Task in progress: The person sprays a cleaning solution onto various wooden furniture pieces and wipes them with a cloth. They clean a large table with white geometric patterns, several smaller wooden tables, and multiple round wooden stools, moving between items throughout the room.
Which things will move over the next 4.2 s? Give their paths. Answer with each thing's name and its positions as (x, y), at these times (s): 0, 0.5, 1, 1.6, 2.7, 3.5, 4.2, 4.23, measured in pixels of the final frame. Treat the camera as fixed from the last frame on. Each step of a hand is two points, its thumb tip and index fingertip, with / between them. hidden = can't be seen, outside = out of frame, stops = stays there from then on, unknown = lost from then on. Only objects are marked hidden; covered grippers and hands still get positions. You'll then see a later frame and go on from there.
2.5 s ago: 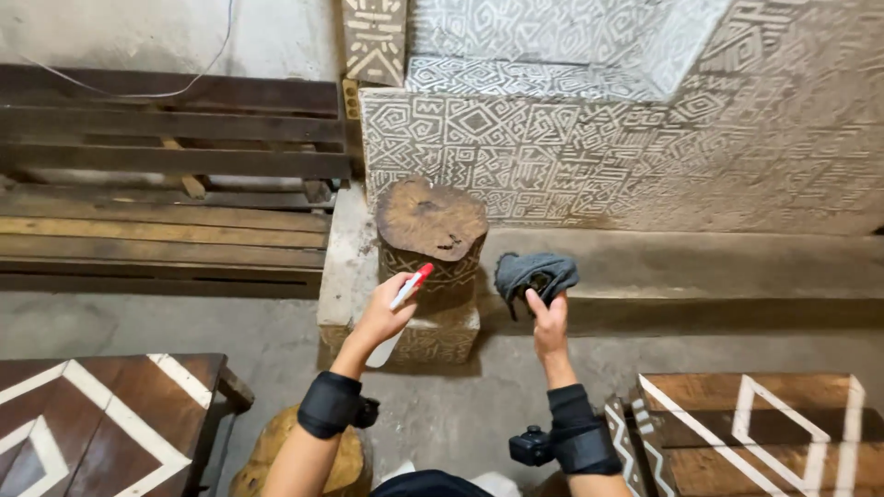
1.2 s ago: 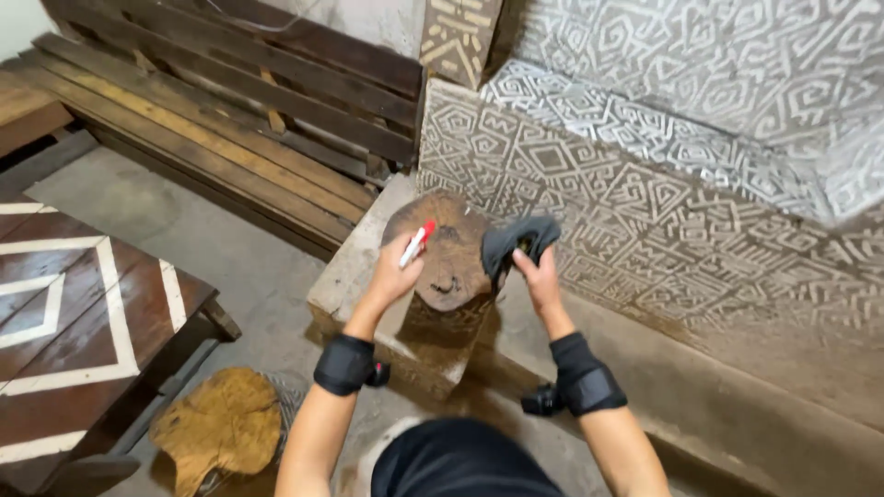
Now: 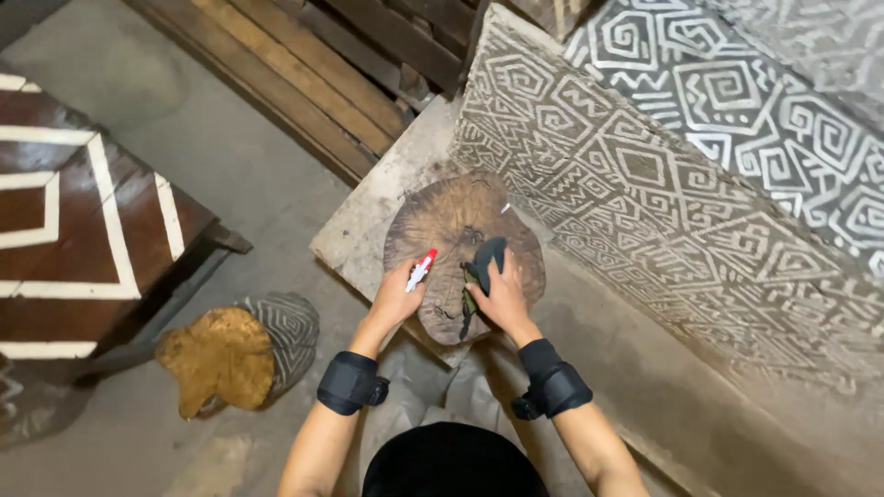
white spray bottle with red nozzle: (417, 275) (417, 277) (389, 286) (371, 294) (377, 300) (410, 335) (422, 366) (424, 368)
dark grey cloth: (486, 260) (466, 252) (446, 219) (474, 191) (413, 292) (493, 292) (450, 314) (462, 309)
left hand: (421, 280)/(420, 265) (419, 279)/(416, 267) (391, 290)/(389, 281) (376, 299)/(375, 283) (379, 306)/(374, 295) (405, 340)/(406, 330) (419, 378)/(418, 365) (422, 381)/(421, 366)
right hand: (469, 283)/(490, 255) (465, 275)/(464, 249) (439, 240)/(441, 214) (467, 211)/(470, 184) (427, 303)/(404, 281) (488, 313)/(481, 285) (465, 330)/(449, 304) (474, 328)/(458, 302)

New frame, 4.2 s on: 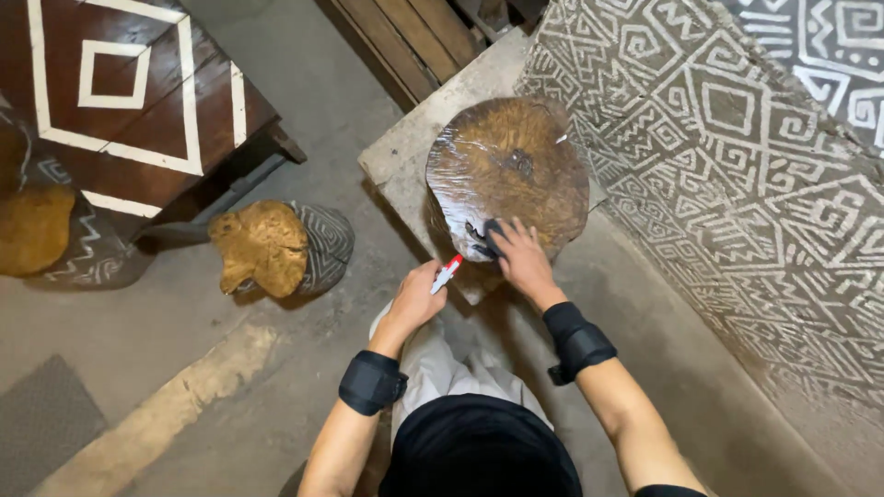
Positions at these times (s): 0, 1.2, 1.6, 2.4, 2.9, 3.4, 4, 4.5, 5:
white spray bottle with red nozzle: (443, 277) (416, 263) (436, 250) (529, 212) (506, 197) (505, 204) (480, 200) (492, 211) (479, 253)
dark grey cloth: (495, 239) (464, 239) (469, 224) (547, 229) (547, 137) (545, 160) (537, 120) (535, 175) (508, 241)
left hand: (439, 289)/(441, 275) (413, 271)/(416, 261) (430, 258)/(434, 246) (519, 220)/(517, 212) (506, 203)/(504, 195) (506, 213)/(502, 196) (484, 210)/(482, 190) (492, 219)/(491, 199) (475, 265)/(479, 245)
right hand: (502, 261)/(492, 231) (470, 266)/(458, 239) (473, 245)/(471, 216) (545, 250)/(540, 222) (543, 155)/(544, 127) (542, 177)/(541, 147) (529, 133)/(530, 107) (524, 183)/(516, 157) (505, 258)/(501, 232)

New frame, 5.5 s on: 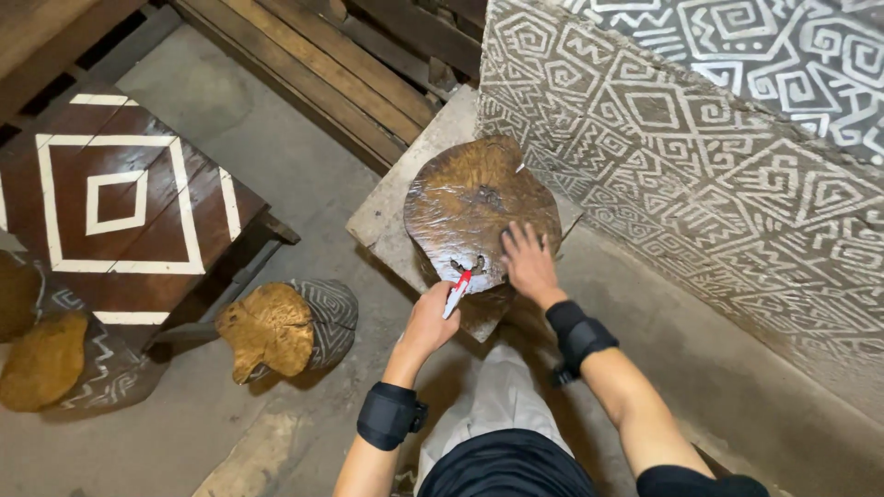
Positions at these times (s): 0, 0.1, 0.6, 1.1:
white spray bottle with red nozzle: (456, 295) (465, 289) (456, 259) (439, 241)
dark grey cloth: (519, 251) (511, 260) (521, 183) (449, 195)
left hand: (451, 306)/(453, 287) (461, 300)/(462, 283) (456, 264)/(456, 252) (443, 250)/(437, 234)
right hand: (506, 259)/(507, 234) (506, 277)/(502, 252) (513, 192)/(513, 169) (437, 209)/(433, 174)

